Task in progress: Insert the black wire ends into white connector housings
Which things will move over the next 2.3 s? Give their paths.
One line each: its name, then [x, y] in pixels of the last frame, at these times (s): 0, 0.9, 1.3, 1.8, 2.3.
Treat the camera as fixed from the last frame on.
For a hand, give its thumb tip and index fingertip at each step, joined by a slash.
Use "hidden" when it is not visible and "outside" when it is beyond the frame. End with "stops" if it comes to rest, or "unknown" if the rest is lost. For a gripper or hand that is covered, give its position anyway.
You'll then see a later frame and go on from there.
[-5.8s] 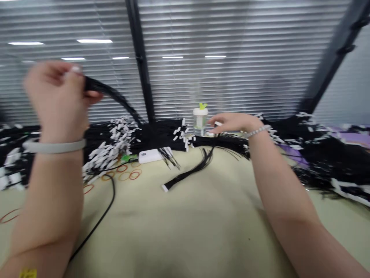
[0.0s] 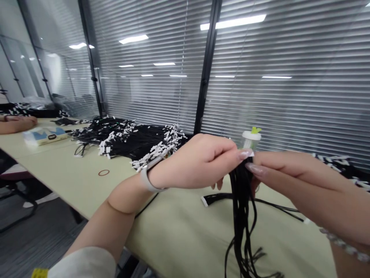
black wire harness with white connectors: [242, 205] [244, 207] [247, 213] [249, 214] [250, 212]
left hand: [252, 154]/[223, 172] [250, 155]/[233, 182] [249, 160]/[230, 190] [247, 164]/[233, 194] [247, 161]/[227, 190]
right hand: [250, 171]/[250, 190] [258, 175]/[259, 199] [257, 185]/[279, 205] [258, 181]/[261, 204] [253, 180]/[280, 196]

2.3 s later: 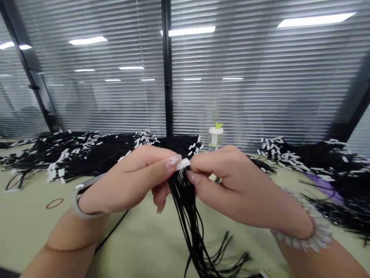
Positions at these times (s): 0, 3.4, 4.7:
black wire harness with white connectors: [188, 212] [139, 152] [184, 177]
left hand: [182, 162]/[168, 195] [110, 95]/[106, 123] [174, 131]/[166, 157]
right hand: [194, 178]/[215, 188] [195, 136]/[182, 139] [180, 156]/[192, 167]

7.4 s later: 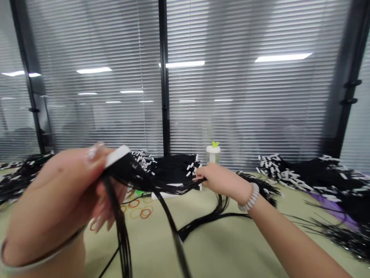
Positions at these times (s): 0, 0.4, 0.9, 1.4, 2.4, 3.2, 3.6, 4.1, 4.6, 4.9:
black wire harness with white connectors: [151, 184] [149, 181] [147, 182] [138, 181] [138, 163] [159, 160] [178, 163] [284, 201] [261, 205] [248, 207]
left hand: [117, 156]/[101, 202] [125, 131]/[128, 159] [120, 125]/[122, 141] [115, 125]/[117, 136] [106, 120]/[117, 133] [130, 133]/[132, 140] [144, 142]/[145, 149] [239, 167]/[238, 178] [226, 235]/[226, 240] [213, 225]/[210, 221]
right hand: [203, 182]/[203, 185] [184, 205]/[178, 157] [173, 205]/[163, 201] [169, 238]/[164, 226] [196, 210]/[204, 204] [237, 140]/[233, 140] [265, 142]/[264, 122] outside unknown

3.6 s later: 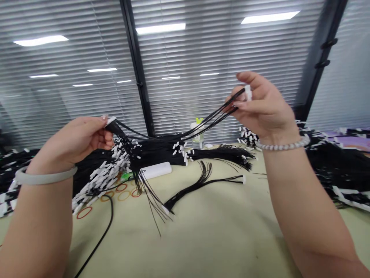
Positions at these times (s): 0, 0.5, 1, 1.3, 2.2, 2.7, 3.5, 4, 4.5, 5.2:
black wire harness with white connectors: [147, 141] [251, 161] [231, 169] [221, 173] [229, 222] [238, 247] [222, 221] [223, 221] [228, 221] [234, 226]
left hand: [108, 124]/[110, 131] [207, 135]/[208, 147] [202, 200]/[203, 204] [192, 193]/[191, 190] [190, 202]/[193, 202] [198, 200]/[198, 215] [185, 187]/[187, 198] [184, 183]/[185, 194] [190, 186]/[193, 196] [198, 188]/[198, 199]
right hand: [236, 106]/[236, 82] [354, 42]/[347, 54] unknown

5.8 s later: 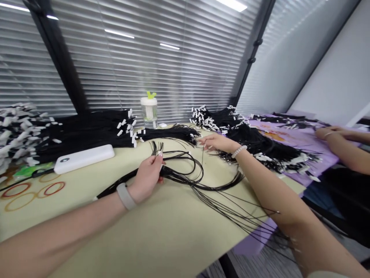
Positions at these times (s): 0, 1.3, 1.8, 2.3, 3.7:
single thin black wire: [203, 153] [205, 154] [203, 146] [204, 152] [208, 160]
right hand: [204, 144]/[204, 143] [207, 134]/[205, 137] [210, 128]/[212, 123] [208, 128]/[209, 128] [206, 146]/[209, 145]

